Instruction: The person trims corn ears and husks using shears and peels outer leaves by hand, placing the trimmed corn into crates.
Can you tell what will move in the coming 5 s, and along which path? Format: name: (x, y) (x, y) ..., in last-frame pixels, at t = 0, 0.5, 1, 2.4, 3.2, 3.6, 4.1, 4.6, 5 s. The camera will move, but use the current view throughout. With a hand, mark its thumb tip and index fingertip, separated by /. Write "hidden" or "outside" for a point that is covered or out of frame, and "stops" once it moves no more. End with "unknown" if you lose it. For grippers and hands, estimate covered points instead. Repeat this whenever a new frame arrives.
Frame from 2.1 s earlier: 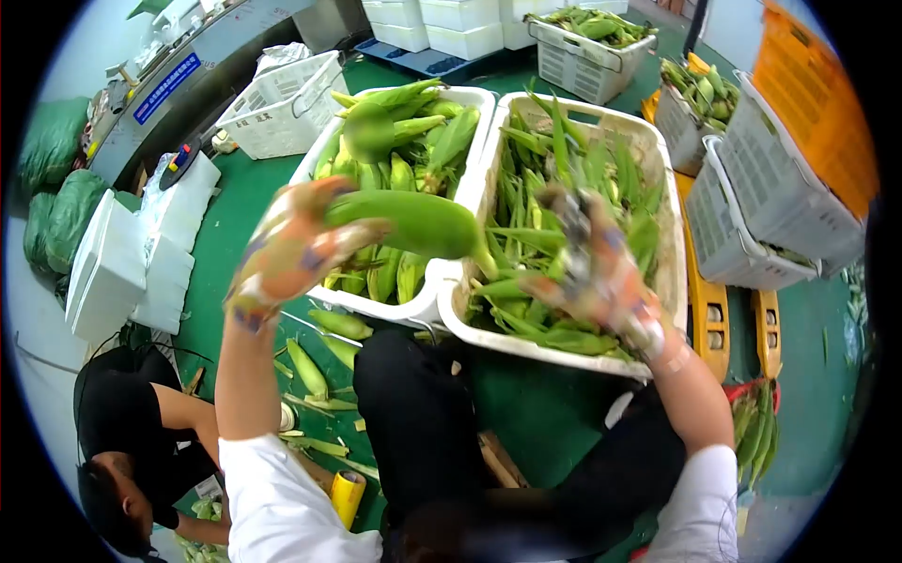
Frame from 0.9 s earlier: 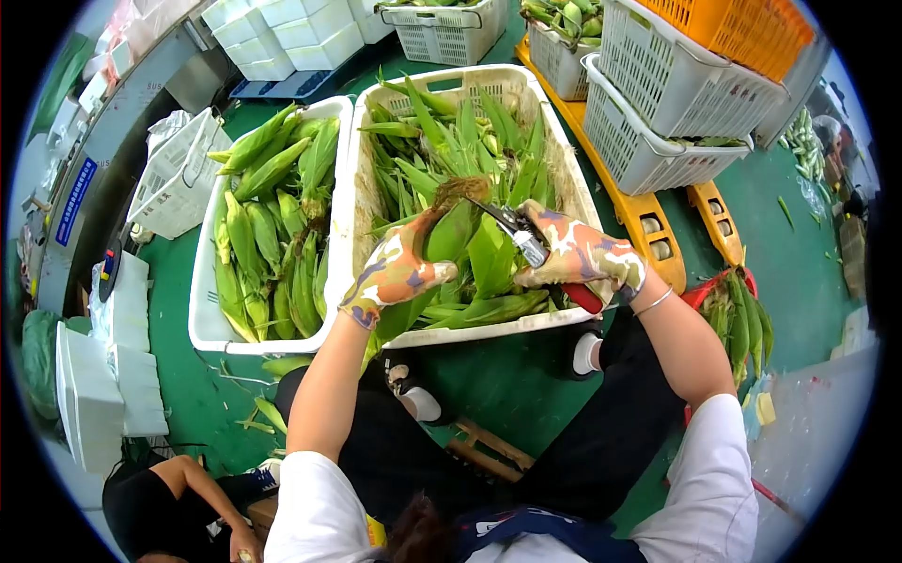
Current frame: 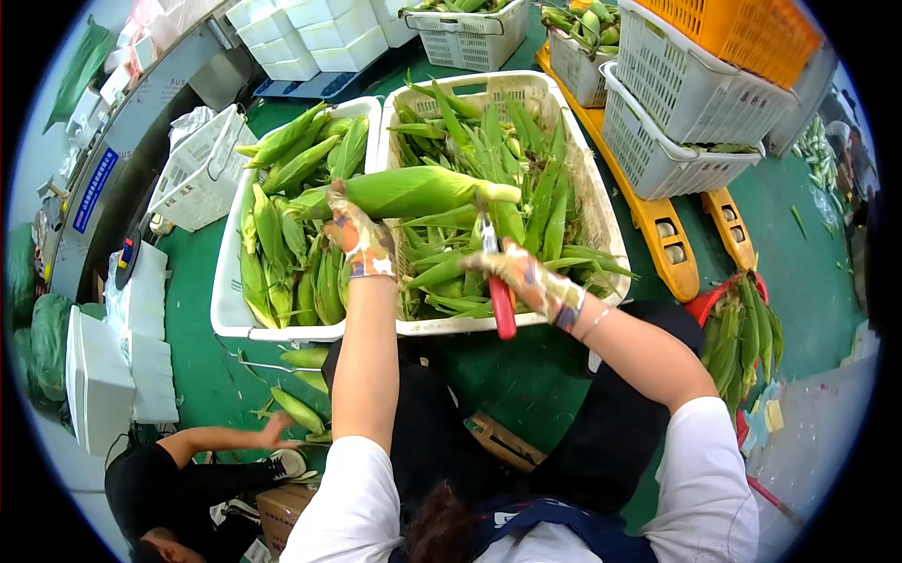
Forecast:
red-handled pruning shears: (493, 265) (526, 245) (503, 207) (490, 241) (541, 268) (489, 261) (532, 286) (521, 259) (509, 270)
green ear of corn: (406, 193) (387, 215) (420, 218) (418, 285) (439, 328) (210, 382) (311, 436) (287, 416) (287, 416)
left hand: (328, 182)/(342, 180) (308, 189)/(322, 184) (356, 183)/(383, 180) (436, 253)/(415, 214) (469, 302)/(462, 244) (190, 378)/(179, 364) (290, 400)/(281, 400) (241, 369)/(223, 365) (333, 184)/(324, 185)
right hand: (480, 284)/(469, 270) (528, 260)/(541, 247) (479, 258)/(487, 206) (454, 273)/(477, 233) (471, 297)/(490, 268) (440, 309)/(449, 255) (520, 311)/(526, 277) (512, 288)/(514, 254) (501, 301)/(514, 261)

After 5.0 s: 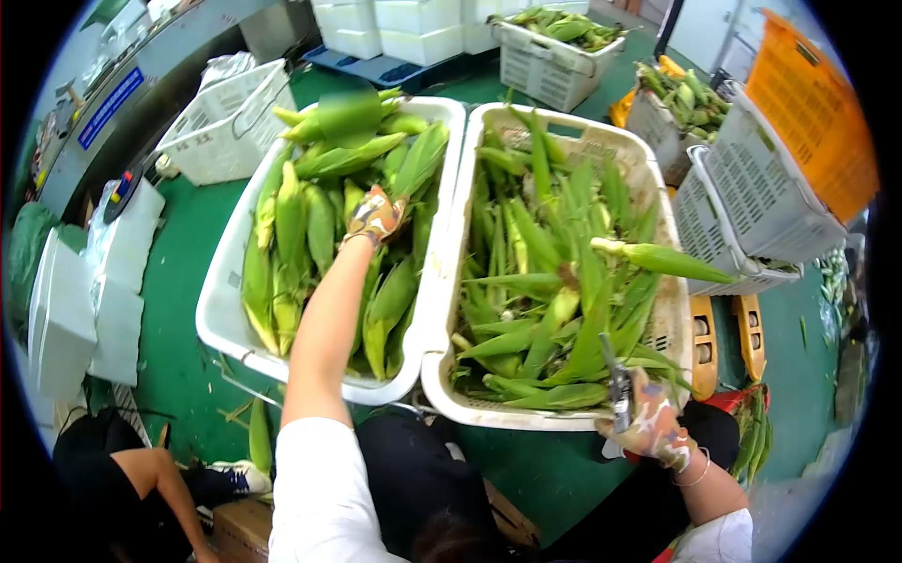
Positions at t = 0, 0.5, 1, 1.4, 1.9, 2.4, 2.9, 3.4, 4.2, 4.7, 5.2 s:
red-handled pruning shears: (619, 390) (678, 358) (712, 346) (735, 291) (690, 288) (698, 331) (670, 326) (652, 339) (670, 405) (676, 358) (634, 414)
green ear of corn: (419, 162) (455, 169) (640, 338) (622, 366) (602, 389) (596, 399) (600, 404) (581, 414) (591, 412) (593, 426) (522, 419)
left hand: (394, 199)/(381, 195) (492, 89)/(450, 111) (683, 353)/(654, 284) (664, 345)/(640, 294) (650, 337)/(639, 295) (605, 321)/(582, 293) (629, 323)/(612, 314) (602, 323)/(577, 309) (597, 342)/(600, 325) (632, 415)/(620, 351) (570, 384)/(555, 343)
right hand: (602, 422)/(626, 381) (635, 392)/(672, 337) (682, 385)/(688, 317) (709, 309)/(719, 277) (664, 309)/(666, 287) (670, 355)/(671, 327) (650, 341)/(659, 314) (630, 361)/(635, 338) (627, 430)/(636, 421) (657, 372)/(670, 342) (622, 453)/(636, 397)

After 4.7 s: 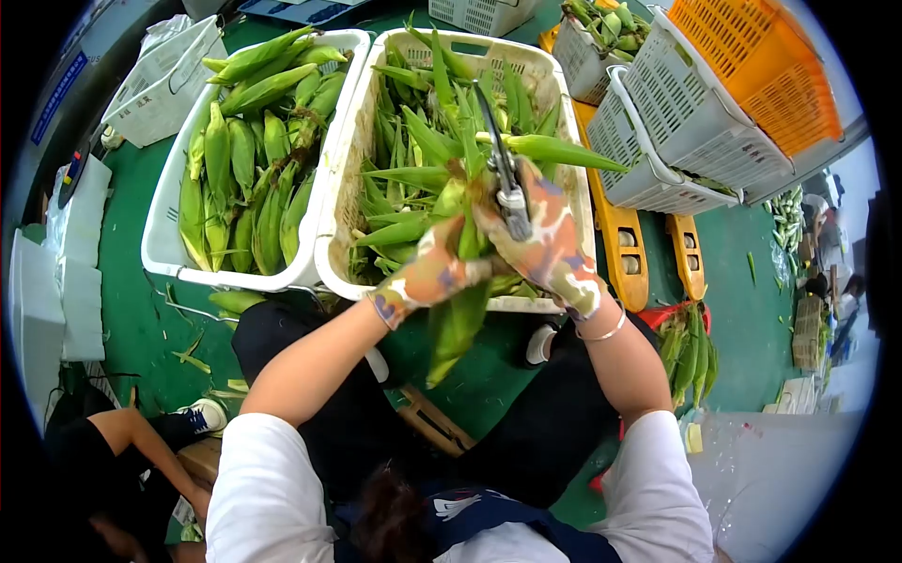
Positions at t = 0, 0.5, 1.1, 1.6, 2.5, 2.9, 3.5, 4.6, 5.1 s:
red-handled pruning shears: (510, 197) (498, 274) (522, 217) (473, 243) (481, 218) (546, 184) (474, 266) (480, 187) (512, 231)
green ear of corn: (459, 289) (404, 295) (392, 272) (407, 159) (386, 182) (244, 185) (251, 380) (225, 377) hidden
green ear of corn: hidden hidden hidden hidden hidden hidden hidden (417, 212) (479, 223)
left hand: (483, 265)/(474, 209) (435, 248)/(423, 213) (390, 178)/(387, 171) (287, 128)/(314, 119) (300, 106)/(336, 103) (156, 192)/(184, 175) (210, 355)/(201, 359) (372, 177)/(412, 164) (479, 184)/(461, 143)
right hand: (488, 209)/(502, 182) (488, 313)/(502, 259) (501, 249)/(512, 227) (443, 261)/(463, 234) (463, 243)/(480, 214) (521, 183)/(531, 169) (467, 286)/(485, 247) (444, 229)/(467, 168) (481, 253)/(535, 202)

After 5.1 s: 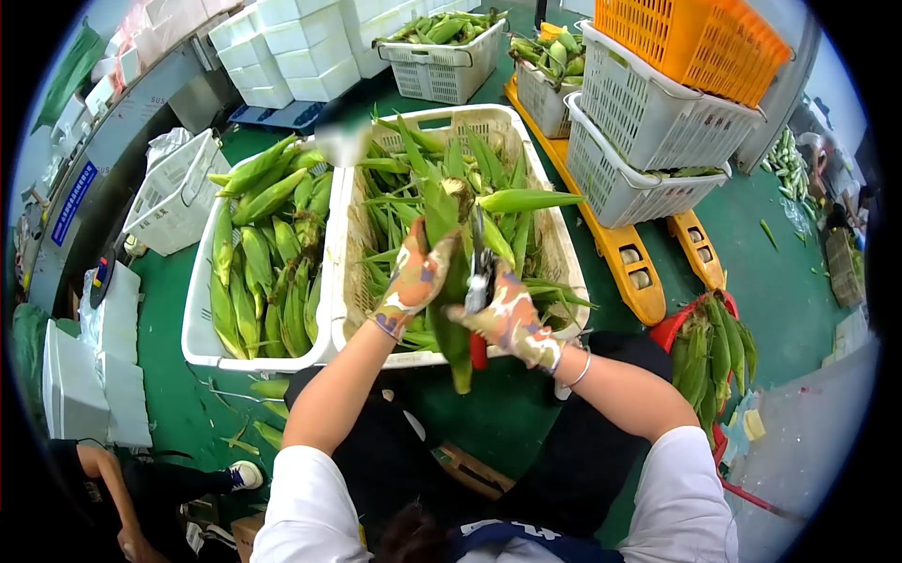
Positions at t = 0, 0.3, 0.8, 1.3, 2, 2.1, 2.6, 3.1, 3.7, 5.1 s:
red-handled pruning shears: (478, 281) (500, 219) (459, 241) (492, 237) (553, 255) (544, 252) (489, 259) (501, 273) (520, 272) (481, 291)
green ear of corn: (450, 281) (452, 310) (449, 337) (446, 334) (469, 326) (456, 323) (449, 332) (449, 326) (455, 325) (438, 321)
left hand: (439, 250)/(421, 219) (449, 282)/(445, 250) (420, 275)/(419, 244) (431, 269)/(419, 257) (434, 340)/(424, 314) (422, 328)/(416, 305) (446, 330)/(430, 301) (433, 321)/(409, 298) (411, 312)/(413, 297) (419, 293)/(411, 287)
right hand: (452, 306)/(495, 252) (469, 241)/(481, 219) (445, 271)/(455, 234) (466, 259)/(478, 243) (522, 295)/(509, 268) (515, 291)/(501, 266) (454, 298)/(464, 271) (467, 305)/(483, 275) (484, 311)/(491, 283) (458, 311)/(471, 266)

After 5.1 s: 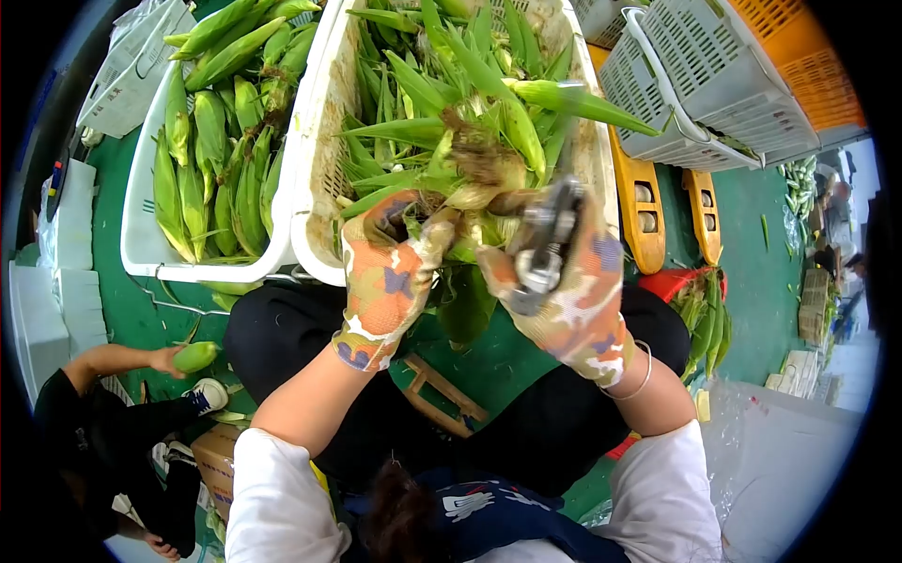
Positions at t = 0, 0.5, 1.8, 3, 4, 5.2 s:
red-handled pruning shears: (550, 239) (606, 231) (576, 226) (617, 129) (518, 231) (566, 217)
green ear of corn: (468, 267) (472, 251) (463, 298) (420, 302) (347, 259) (299, 190)
left hand: (442, 214)/(424, 196) (417, 219)/(412, 193) (417, 273)/(408, 230) (436, 229)/(434, 214) (281, 156)/(302, 157) (168, 159)/(196, 152)
right hand: (502, 257)/(546, 195) (525, 264)/(556, 237) (515, 279)/(528, 237) (555, 145)/(580, 117) (495, 272)/(511, 229) (539, 238)/(561, 216)

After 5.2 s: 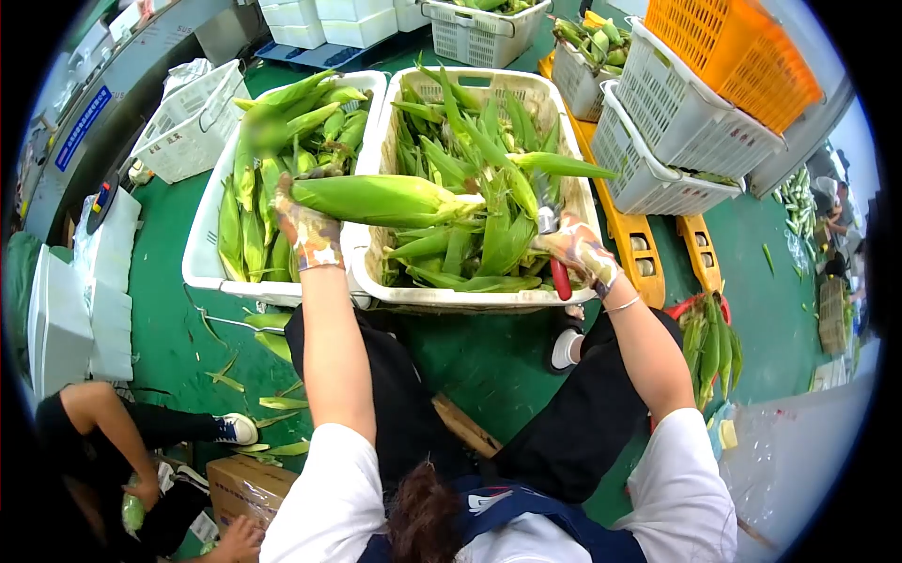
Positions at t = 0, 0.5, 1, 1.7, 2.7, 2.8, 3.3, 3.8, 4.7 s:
red-handled pruning shears: (550, 232) (545, 169) (524, 193) (525, 249) (581, 132) (567, 148) (555, 162) (571, 162) (567, 170)
green ear of corn: (383, 200) (427, 176) (250, 393) hidden (274, 389) (274, 389) (274, 389) hidden hidden
green ear of corn: (230, 235) (230, 235) (230, 235) (226, 210) (511, 188) (489, 242) (496, 244) (526, 232) (521, 222)
left hand: (288, 174)/(309, 174) (302, 185)/(327, 180) (209, 369)/(216, 377) (236, 227)/(219, 228) (495, 236)/(478, 175) (506, 214)/(495, 166) (500, 200)/(496, 174) (540, 188)/(538, 176) (512, 180)/(509, 152)
right hand: (532, 246)/(548, 234) (524, 166)/(522, 166) (504, 200)/(530, 175) (507, 264)/(521, 237) (586, 178)/(553, 150) (556, 182)/(548, 155) (539, 176)/(542, 153) (553, 173)/(564, 170) (553, 177)/(562, 173)

